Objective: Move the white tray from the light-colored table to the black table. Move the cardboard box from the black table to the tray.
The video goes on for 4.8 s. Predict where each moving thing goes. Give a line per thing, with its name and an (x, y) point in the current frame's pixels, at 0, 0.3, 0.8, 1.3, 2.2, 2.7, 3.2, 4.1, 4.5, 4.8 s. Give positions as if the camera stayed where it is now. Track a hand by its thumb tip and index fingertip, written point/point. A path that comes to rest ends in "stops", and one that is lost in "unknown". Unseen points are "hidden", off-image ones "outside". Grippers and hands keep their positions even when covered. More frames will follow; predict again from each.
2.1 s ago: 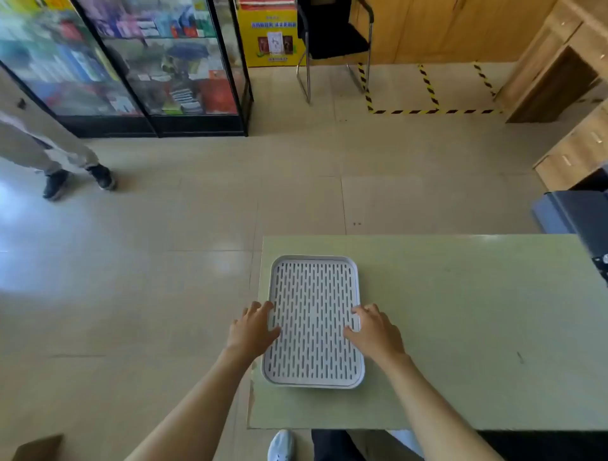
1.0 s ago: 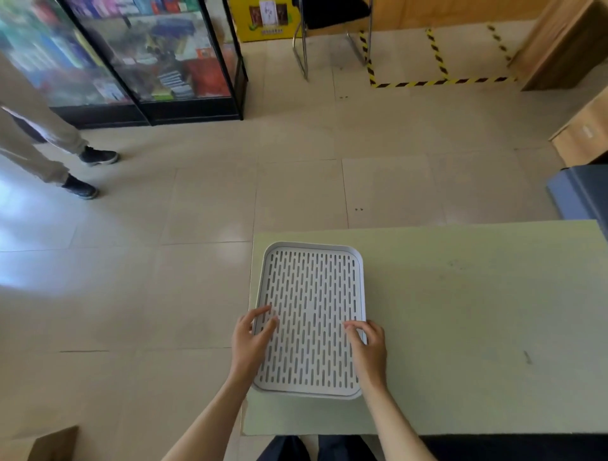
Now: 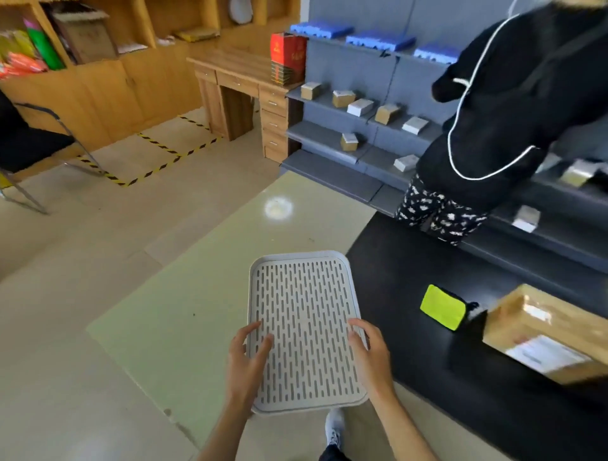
white slotted tray: (306, 329) (407, 351) outside outside outside outside outside outside stops
left hand: (271, 336)/(262, 325) (375, 341)/(361, 329) outside/(587, 388) outside outside outside outside outside (607, 349)/(587, 327) (556, 329)/(543, 300)
right hand: (350, 332)/(345, 322) (458, 371)/(459, 359) outside outside outside outside outside outside outside outside

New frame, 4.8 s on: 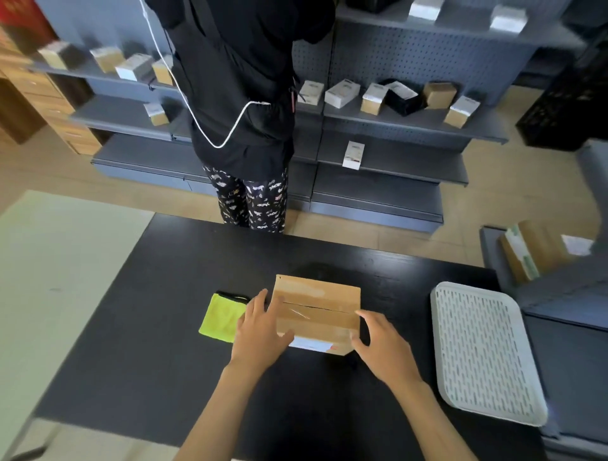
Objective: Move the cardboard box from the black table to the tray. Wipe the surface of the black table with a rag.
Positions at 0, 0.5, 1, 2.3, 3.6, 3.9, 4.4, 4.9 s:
taped cardboard box: (316, 314) (317, 315) (344, 301) (487, 308) stops
left hand: (291, 332)/(283, 298) (298, 336)/(287, 301) (327, 326)/(313, 286) (529, 331)/(514, 295) (412, 337)/(398, 307) (325, 348)/(318, 323) (225, 351)/(226, 331) (198, 362)/(200, 348)
right hand: (353, 330)/(358, 308) (339, 330)/(350, 310) (372, 328)/(381, 306) (568, 330)/(575, 309) (457, 335)/(449, 316) (381, 343)/(376, 326) (262, 348)/(262, 331) (215, 333)/(214, 315)

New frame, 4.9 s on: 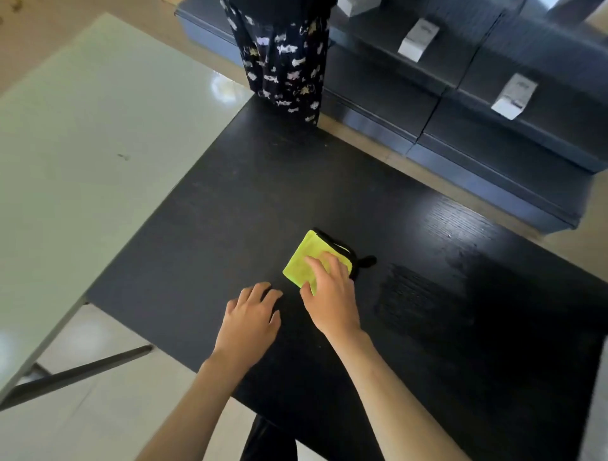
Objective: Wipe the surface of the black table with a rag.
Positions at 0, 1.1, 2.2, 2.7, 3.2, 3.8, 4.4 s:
yellow-green rag with black trim: (315, 259) (409, 249) (439, 221) (430, 268) (396, 394) (441, 285) (468, 246)
left hand: (276, 311)/(280, 292) (342, 272)/(349, 262) (375, 243)/(380, 224) (383, 255)/(387, 230) (391, 335)/(392, 306) (400, 306)/(396, 280) (414, 311)/(411, 276)
right hand: (305, 283)/(308, 260) (405, 263)/(405, 250) (434, 230)/(434, 214) (431, 282)/(428, 265) (396, 422)/(393, 395) (448, 298)/(445, 286) (472, 257)/(470, 246)

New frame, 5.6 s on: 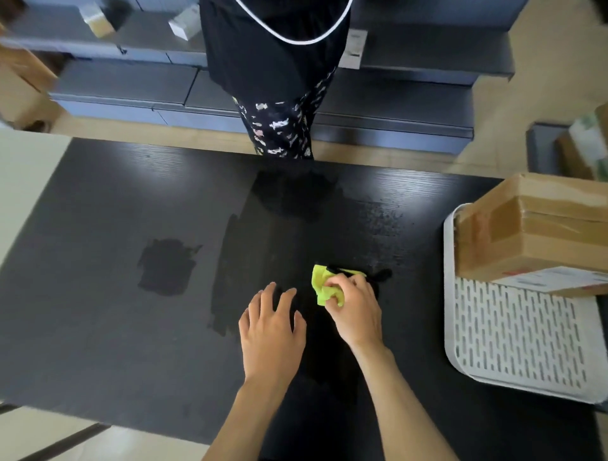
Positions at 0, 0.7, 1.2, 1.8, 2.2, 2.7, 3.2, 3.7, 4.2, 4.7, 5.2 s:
yellow-green rag with black trim: (333, 284) (355, 189) (367, 310) (372, 363) (376, 272) (388, 188) (382, 240) (372, 367) (383, 386) (319, 379) (188, 345)
left hand: (296, 314)/(290, 292) (306, 267)/(300, 251) (329, 311)/(322, 289) (323, 336)/(324, 314) (324, 288)/(320, 269) (324, 250)/(325, 220) (297, 274)/(299, 242) (237, 344)/(240, 307) (182, 355)/(187, 321) (172, 358)/(183, 324) (110, 333)/(125, 309)
right hand: (330, 299)/(328, 285) (351, 200)/(349, 189) (366, 326)/(363, 307) (373, 383)/(363, 364) (378, 286)/(368, 273) (387, 197)/(380, 189) (383, 255)/(372, 242) (366, 393)/(363, 362) (370, 401)/(387, 391) (307, 386)/(320, 379) (177, 356)/(190, 346)

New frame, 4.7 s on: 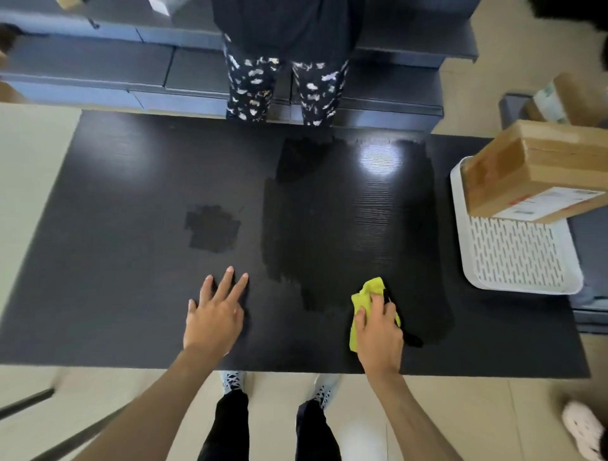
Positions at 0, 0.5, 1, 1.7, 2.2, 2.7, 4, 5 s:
yellow-green rag with black trim: (371, 304) (251, 291) (206, 281) (377, 280) (436, 282) (381, 270) (306, 225) (415, 224)
left hand: (238, 303)/(242, 274) (174, 289)/(181, 268) (159, 298)/(176, 269) (259, 305)/(265, 279) (310, 296)/(311, 275) (247, 286)/(250, 262) (228, 257)/(234, 238) (288, 245)/(292, 228)
right hand: (362, 311)/(372, 304) (243, 301)/(253, 292) (196, 294)/(208, 278) (373, 286)/(383, 276) (431, 289)/(439, 279) (375, 277)/(384, 272) (302, 233)/(308, 222) (409, 230)/(415, 222)

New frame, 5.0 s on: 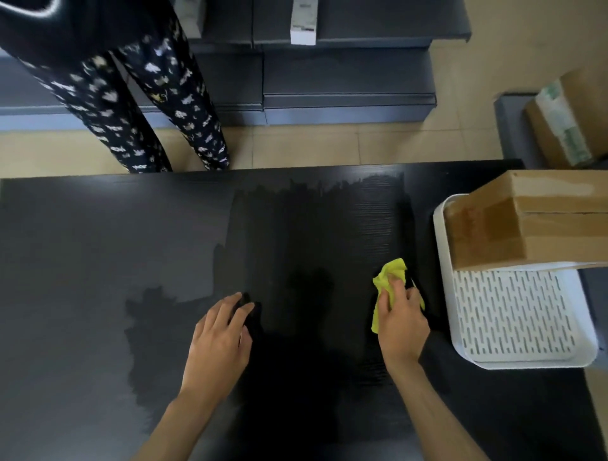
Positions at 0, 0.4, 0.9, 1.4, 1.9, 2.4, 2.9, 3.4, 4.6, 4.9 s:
yellow-green rag with black trim: (392, 286) (280, 280) (142, 286) (210, 264) (369, 246) (398, 244) (263, 238) (141, 243) (379, 201) (398, 188)
left hand: (240, 333)/(245, 309) (150, 340)/(155, 314) (58, 350)/(73, 329) (116, 321)/(127, 299) (239, 300)/(248, 276) (266, 293)/(275, 271) (161, 310)/(167, 285) (86, 316)/(98, 296) (256, 262)/(263, 244) (270, 255)/(275, 236)
right hand: (385, 295)/(392, 283) (273, 292)/(280, 280) (130, 302)/(138, 288) (203, 275)/(211, 261) (364, 253)/(373, 240) (393, 251)/(402, 240) (258, 243)/(265, 237) (136, 249)/(139, 239) (378, 202)/(383, 193) (398, 187)/(404, 181)

